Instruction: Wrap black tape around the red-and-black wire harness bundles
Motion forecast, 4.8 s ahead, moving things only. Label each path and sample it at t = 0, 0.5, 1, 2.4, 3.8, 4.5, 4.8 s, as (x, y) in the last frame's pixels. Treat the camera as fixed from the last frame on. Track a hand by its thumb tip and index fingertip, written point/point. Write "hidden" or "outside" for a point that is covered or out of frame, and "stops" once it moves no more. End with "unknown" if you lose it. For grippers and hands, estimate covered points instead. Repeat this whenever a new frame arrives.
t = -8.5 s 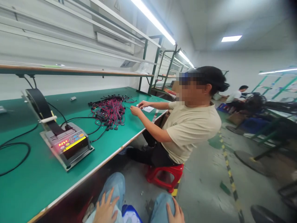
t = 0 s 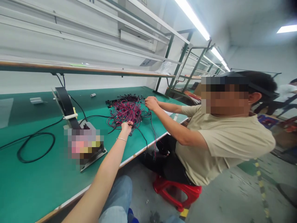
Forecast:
black-taped wire harness with green tag: (137, 130) (134, 123) (129, 121) (201, 194) (202, 208) (173, 173) (182, 169)
left hand: (129, 118)/(130, 119) (129, 113)/(127, 111) (127, 97)/(127, 92) (200, 207)/(200, 204) (192, 199)/(198, 199) (175, 173)/(175, 169) (172, 153)/(171, 151)
right hand: (148, 94)/(148, 102) (162, 168)/(162, 163) outside/(170, 207) (198, 217)/(186, 195) (205, 209)/(190, 216) (176, 178)/(172, 177) (182, 173)/(171, 166)

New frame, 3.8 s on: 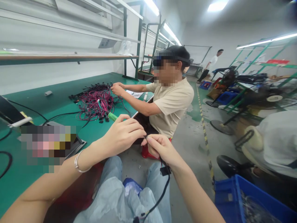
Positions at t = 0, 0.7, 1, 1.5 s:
black-taped wire harness with green tag: (147, 138) (136, 131) (142, 127) (128, 147)
left hand: (141, 135)/(146, 135) (137, 130)/(137, 128) (133, 118)/(134, 118) (129, 133)/(130, 134)
right hand: (147, 137)/(143, 145) (138, 133)/(138, 134) (142, 128)/(137, 128) (130, 152)/(125, 159)

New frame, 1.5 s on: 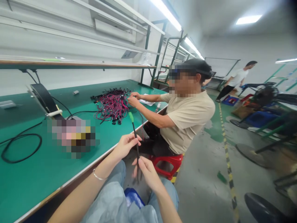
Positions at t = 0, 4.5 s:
black-taped wire harness with green tag: (138, 152) (84, 110)
left hand: (141, 138)/(142, 139) (118, 187)/(121, 188)

